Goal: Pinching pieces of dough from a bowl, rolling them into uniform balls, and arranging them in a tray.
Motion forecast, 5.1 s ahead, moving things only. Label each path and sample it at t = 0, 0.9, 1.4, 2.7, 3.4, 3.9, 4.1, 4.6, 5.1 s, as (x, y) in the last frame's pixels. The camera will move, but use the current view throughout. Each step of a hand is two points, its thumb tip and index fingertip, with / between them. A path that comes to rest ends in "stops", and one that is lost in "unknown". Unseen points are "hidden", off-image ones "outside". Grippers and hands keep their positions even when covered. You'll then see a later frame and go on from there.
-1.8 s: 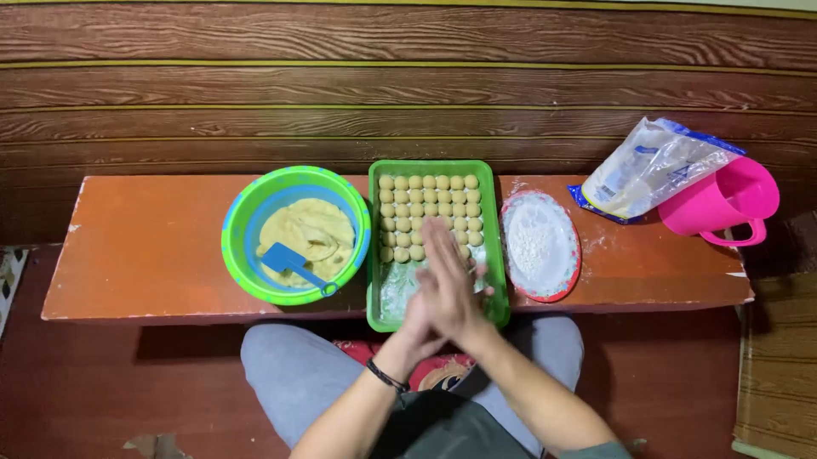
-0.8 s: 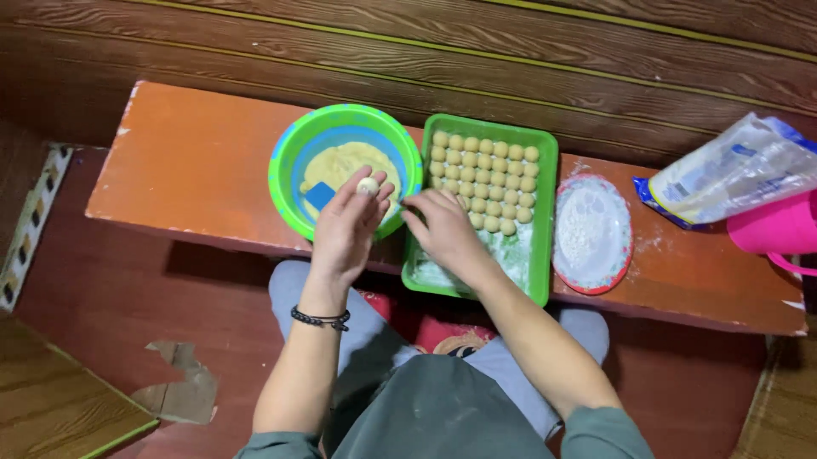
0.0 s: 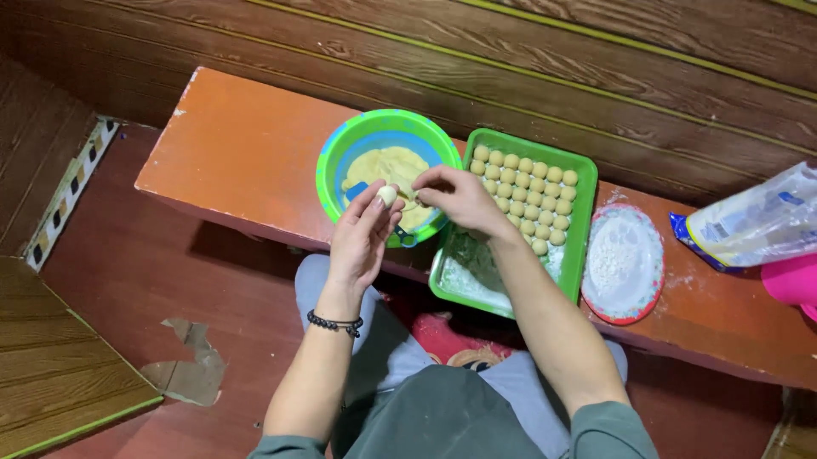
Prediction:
small piece of pale yellow dough: (387, 195) (410, 203) (420, 202) (550, 260) (544, 267) (546, 271) (547, 271) (537, 267) (539, 262)
left hand: (378, 201)/(379, 184) (409, 206)/(405, 190) (419, 207)/(416, 191) (543, 263)/(548, 247) (536, 273)/(538, 260) (535, 276)/(542, 265) (539, 278)/(541, 262) (532, 273)/(523, 257) (517, 259)/(523, 248)
right hand: (423, 197)/(416, 185) (430, 203)/(429, 200) (429, 211)/(430, 192) (559, 267)/(560, 251) (541, 276)/(543, 256) (537, 280)/(543, 262) (543, 278)/(547, 263) (546, 277)/(544, 259) (560, 273)/(563, 256)

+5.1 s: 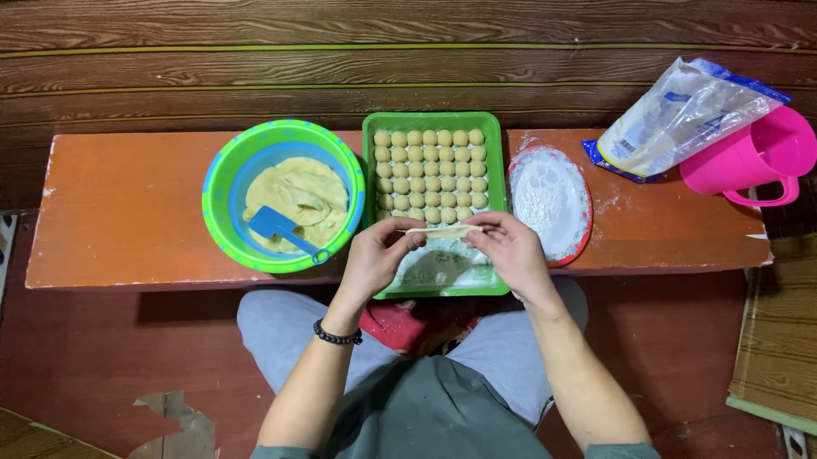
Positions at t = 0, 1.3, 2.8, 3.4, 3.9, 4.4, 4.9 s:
left hand: (419, 238)/(422, 225) (440, 245)/(439, 228) (415, 234)/(414, 218) (436, 248)/(439, 220) (434, 246)/(431, 230) stops
right hand: (469, 235)/(468, 216) (448, 238)/(447, 226) (467, 226)/(467, 212) (441, 236)/(454, 212) (442, 245)/(440, 223) (444, 244)/(442, 228) (438, 252)/(438, 223)

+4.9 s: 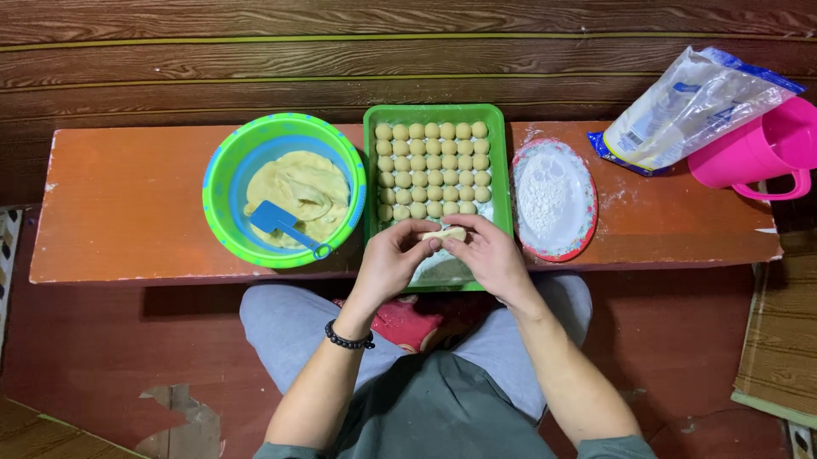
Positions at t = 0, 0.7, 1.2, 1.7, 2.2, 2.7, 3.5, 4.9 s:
left hand: (438, 243)/(438, 227) (442, 245)/(441, 226) (429, 240)/(429, 226) (419, 231)/(422, 219) (437, 248)/(437, 221) (417, 233)/(415, 212) (438, 244)/(438, 218) (436, 248)/(435, 230)
right hand: (443, 245)/(444, 216) (451, 239)/(450, 214) (460, 233)/(462, 213) (465, 229)/(460, 216) (465, 229)/(459, 215) (467, 232)/(463, 218) (451, 234)/(461, 213) (454, 241)/(450, 226)

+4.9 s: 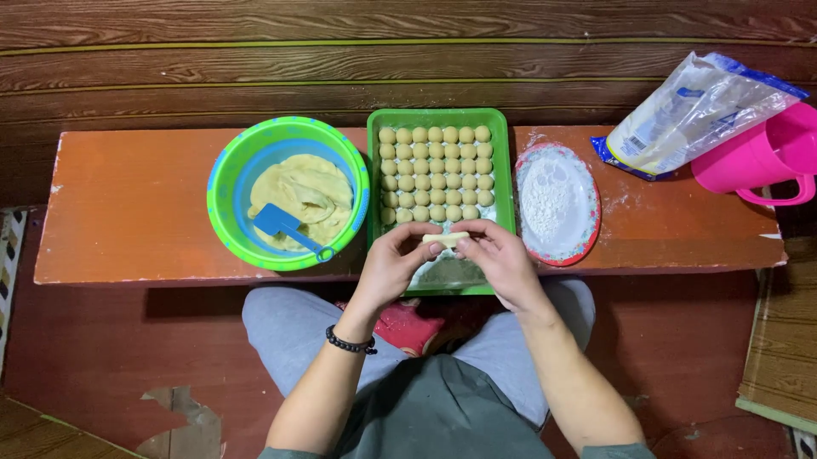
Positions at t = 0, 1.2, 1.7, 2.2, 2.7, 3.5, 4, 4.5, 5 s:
small piece of pale yellow dough: (446, 238) (452, 223) (442, 234) (446, 235) (450, 239) (447, 218) (440, 240) (442, 240) (446, 235)
left hand: (440, 247)/(438, 229) (438, 243)/(444, 219) (445, 242)/(442, 225) (444, 244)/(438, 223) (430, 245)/(433, 228) (431, 277)/(431, 201) (446, 250)/(442, 226) (433, 243)/(435, 230) (434, 242)/(432, 226)
right hand: (457, 241)/(453, 226) (444, 239)/(455, 216) (449, 245)/(449, 223) (461, 236)/(461, 220) (470, 232)/(468, 218) (446, 239)/(462, 200) (453, 246)/(450, 222) (455, 243)/(453, 225) (465, 233)/(463, 218)

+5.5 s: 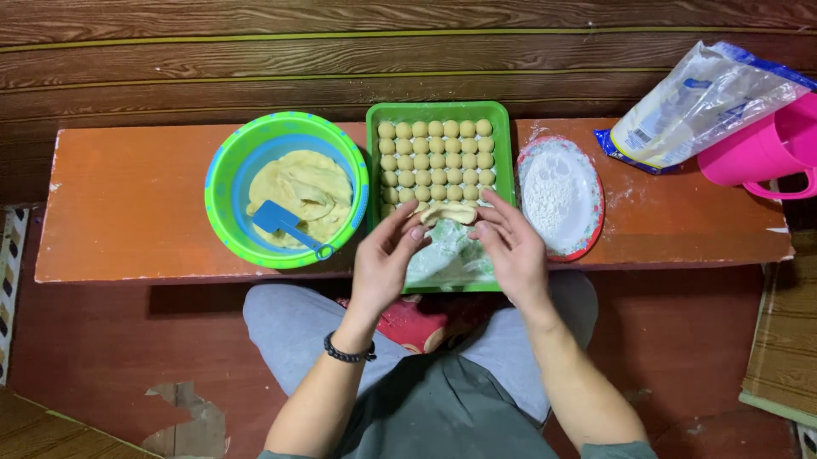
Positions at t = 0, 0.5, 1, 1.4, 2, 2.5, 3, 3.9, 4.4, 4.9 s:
small piece of pale yellow dough: (448, 213) (459, 213) (445, 229) (445, 232) (448, 222) (458, 212) (441, 234) stops
left hand: (419, 232)/(413, 203) (445, 270)/(433, 202) (447, 238)/(442, 219) (441, 240)/(437, 226) (428, 234)/(423, 215) (453, 264)/(451, 222) (442, 239)/(439, 222) (440, 247)/(435, 216) (441, 240)/(441, 224) (431, 240)/(431, 224)
right hand: (480, 226)/(487, 192) (453, 231)/(467, 196) (453, 239)/(451, 214) (457, 239)/(455, 219) (468, 230)/(468, 213) (452, 232)/(467, 205) (447, 247)/(449, 219) (447, 252)/(448, 215) (446, 242)/(448, 223) (460, 242)/(459, 223)

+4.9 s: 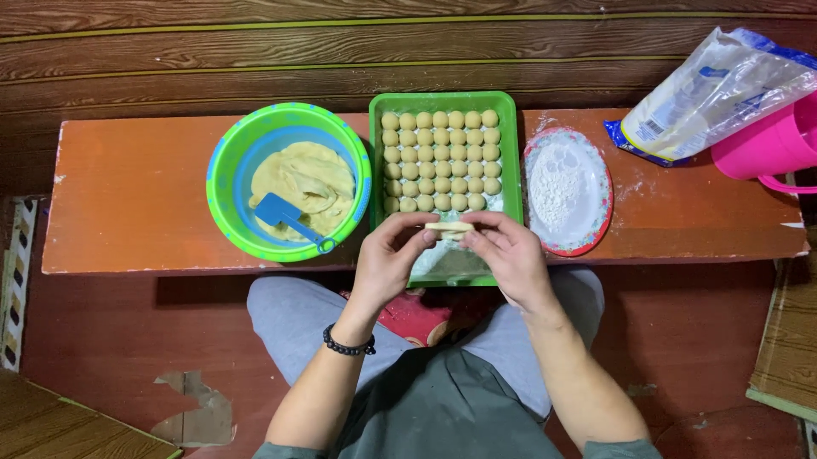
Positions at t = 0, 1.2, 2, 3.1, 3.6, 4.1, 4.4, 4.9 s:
small piece of pale yellow dough: (449, 229) (452, 235) (471, 242) (467, 245) (426, 260) hidden hidden hidden
left hand: (434, 234)/(435, 218) (451, 246)/(445, 220) (413, 209)/(447, 194) (443, 227)/(451, 201) (387, 213)/(433, 186) (402, 223)/(430, 193) (414, 214)/(447, 194) (448, 209)/(475, 168)
right hand: (464, 236)/(463, 217) (460, 242)/(463, 221) (495, 211)/(483, 185) (470, 239)/(476, 197) (405, 289)/(407, 216) (402, 290)/(396, 204) (403, 277)/(401, 195) (419, 273)/(420, 183)

